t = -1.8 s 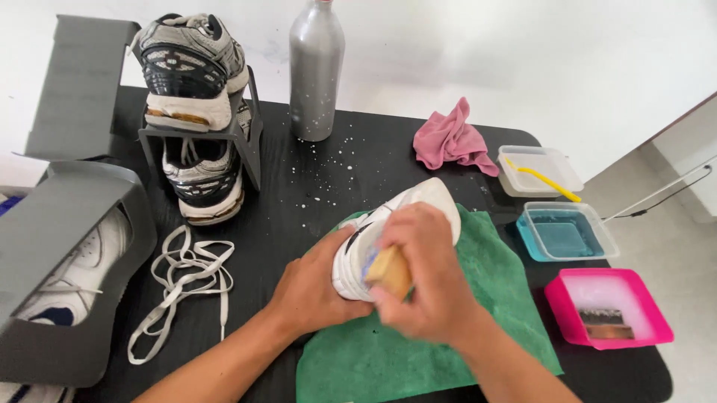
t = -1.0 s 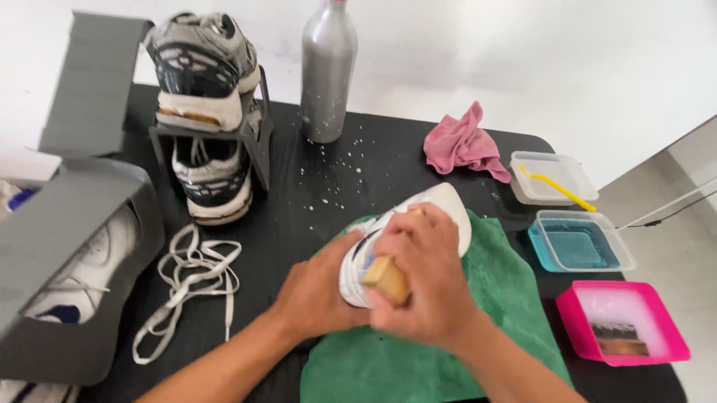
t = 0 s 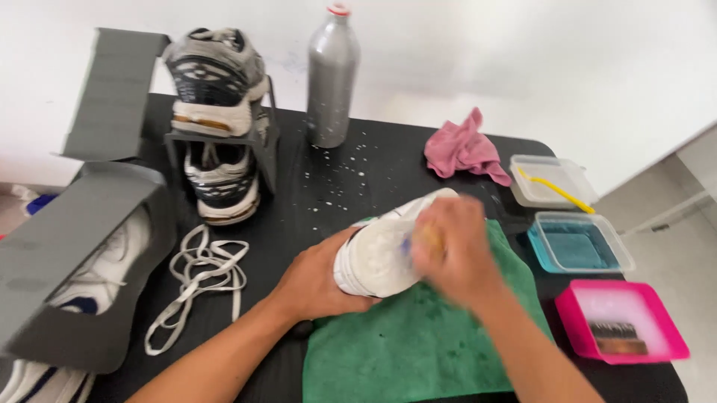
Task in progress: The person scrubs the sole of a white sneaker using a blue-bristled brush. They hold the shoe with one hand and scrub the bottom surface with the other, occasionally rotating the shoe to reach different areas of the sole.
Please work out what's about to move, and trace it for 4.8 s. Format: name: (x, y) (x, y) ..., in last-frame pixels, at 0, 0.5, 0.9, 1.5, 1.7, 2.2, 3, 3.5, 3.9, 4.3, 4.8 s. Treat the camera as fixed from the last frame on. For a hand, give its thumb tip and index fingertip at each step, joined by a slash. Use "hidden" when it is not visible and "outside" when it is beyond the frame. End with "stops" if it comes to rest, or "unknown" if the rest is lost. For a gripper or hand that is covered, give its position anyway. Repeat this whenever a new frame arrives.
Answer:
white sneaker with navy logo: (394, 244) (401, 248) (401, 261) (419, 277) (419, 280) (419, 279) (415, 267) (403, 249) (407, 251) (405, 252) (399, 248)
wooden brush with blue bristles: (427, 238) (443, 209) (450, 191) (483, 206) (477, 222) (455, 255) (486, 221) (452, 241) (476, 211) (426, 273) (445, 242)
left hand: (371, 303)/(367, 226) (364, 305)/(364, 225) (372, 322)/(362, 234) (379, 328)/(391, 262) (379, 325)/(393, 265) (384, 318)/(395, 264) (385, 330)/(380, 243) (365, 309)/(367, 229) (367, 312)/(368, 229) (369, 315)/(366, 230) (362, 309)/(365, 230)
right hand: (419, 247)/(420, 225) (440, 213)/(434, 197) (429, 202)/(454, 164) (462, 227)/(471, 198) (460, 243)/(462, 217) (434, 283)/(439, 251) (460, 237)/(472, 206) (434, 241)/(446, 227) (464, 211)/(466, 197) (415, 302)/(412, 266) (437, 250)/(434, 237)

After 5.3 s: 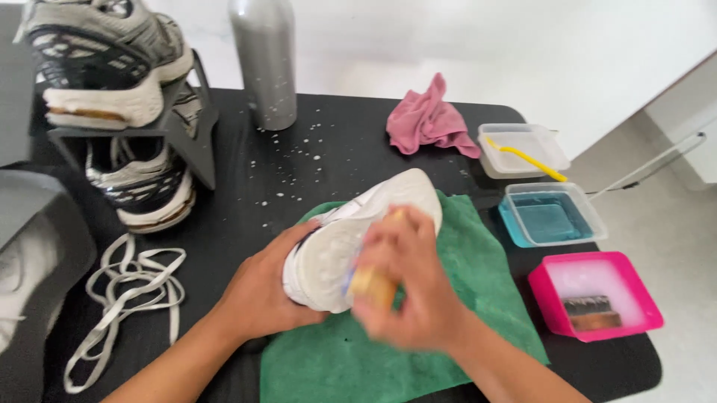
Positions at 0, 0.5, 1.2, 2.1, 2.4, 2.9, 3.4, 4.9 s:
wooden brush with blue bristles: (375, 274) (359, 279) (354, 263) (361, 257) (376, 251) (349, 245) (412, 201) (427, 178)
right hand: (357, 300)/(355, 268) (340, 294)/(342, 268) (340, 295)/(355, 248) (349, 281)/(350, 238) (368, 282)/(361, 230) (340, 268)/(333, 209) (404, 184)/(399, 184) (420, 183)/(431, 159)

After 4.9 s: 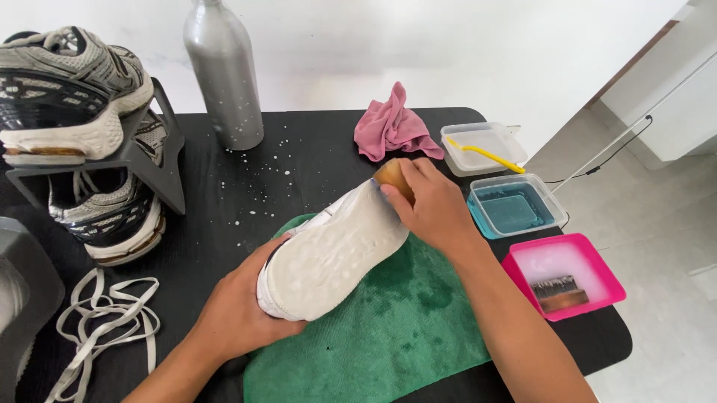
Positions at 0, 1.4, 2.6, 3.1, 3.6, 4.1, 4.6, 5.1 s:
wooden brush with blue bristles: (394, 182) (384, 199) (489, 140) (499, 120) (503, 106) (356, 227) (349, 255) (383, 229)
right hand: (388, 188)/(396, 165) (380, 184)/(373, 174) (485, 144)/(487, 126) (500, 121)/(501, 105) (509, 106)/(516, 82) (365, 250)/(347, 212) (335, 256)/(343, 243) (365, 231)/(370, 224)

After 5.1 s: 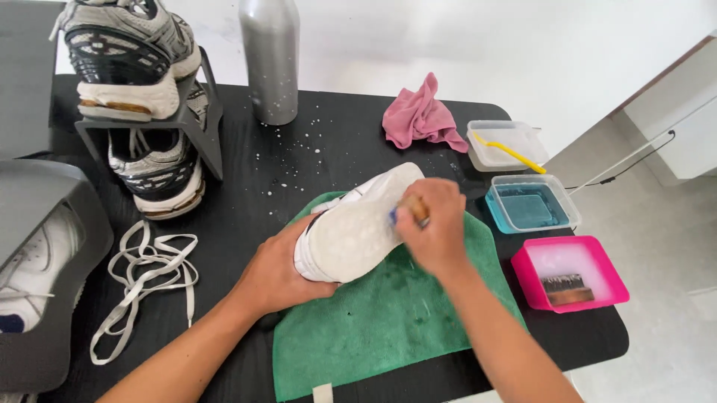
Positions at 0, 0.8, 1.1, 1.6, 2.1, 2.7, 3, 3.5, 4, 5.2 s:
wooden brush with blue bristles: (411, 212) (398, 206) (427, 186) (427, 180) (424, 188) (428, 186) (388, 222) (390, 232) (393, 220) (410, 198)
right hand: (394, 211)/(399, 205) (385, 212)/(392, 198) (419, 187)/(421, 178) (418, 182)/(420, 172) (419, 192)/(419, 181) (422, 189)/(421, 180) (375, 220)/(382, 204) (376, 235)/(384, 218) (386, 228)/(387, 211) (393, 204)/(407, 184)

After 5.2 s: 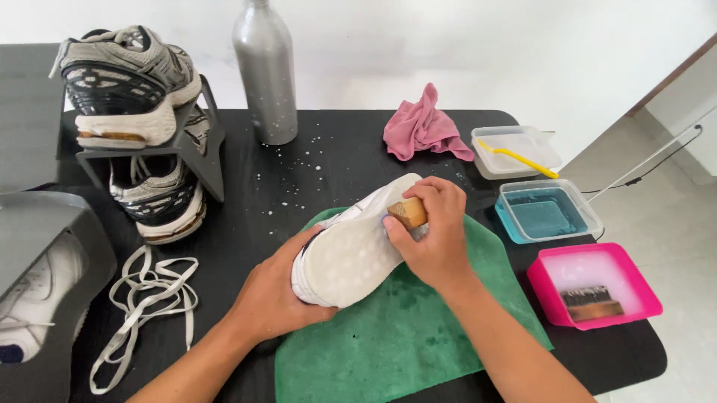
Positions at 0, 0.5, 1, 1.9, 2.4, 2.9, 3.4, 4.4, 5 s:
wooden brush with blue bristles: (408, 213) (408, 215) (409, 215) (378, 252) (371, 256) (389, 238) (382, 233) (398, 214) (415, 219)
right hand: (390, 220)/(405, 198) (402, 218)/(406, 199) (396, 222)/(409, 203) (368, 263)/(381, 234) (372, 258)/(369, 238) (386, 241)/(384, 229) (378, 235)/(376, 226) (397, 213)/(393, 208) (406, 223)/(406, 213)

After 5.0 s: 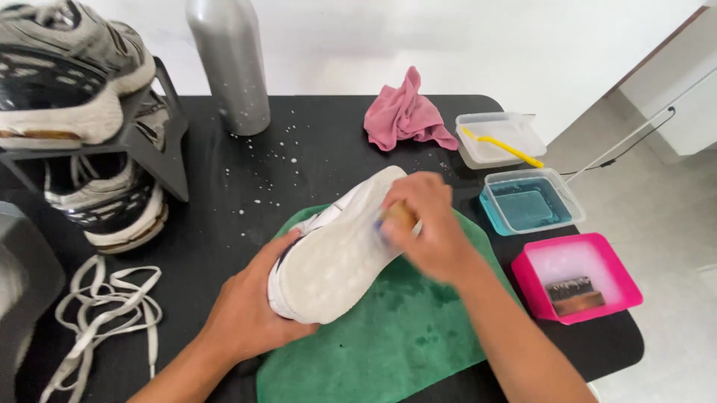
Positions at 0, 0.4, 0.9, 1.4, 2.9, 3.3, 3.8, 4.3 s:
white sneaker with navy logo: (341, 245) (346, 245) (346, 245) (343, 245) (336, 235) (333, 231) stops
wooden brush with blue bristles: (397, 219) (426, 193) (428, 205) (418, 234) (402, 219) (381, 233) (372, 233) (373, 233)
left hand: (311, 325)/(298, 231) (310, 327)/(298, 231) (310, 325)/(297, 230) (312, 326)/(298, 231) (317, 301)/(293, 235) (316, 297)/(294, 235) (313, 293)/(295, 234) (312, 293)/(295, 232)
right hand: (388, 223)/(387, 212) (414, 203)/(415, 188) (417, 218)/(419, 204) (406, 249)/(411, 235) (389, 212)/(402, 211) (375, 228)/(385, 223) (370, 231)/(381, 227) (364, 239)/(376, 224)

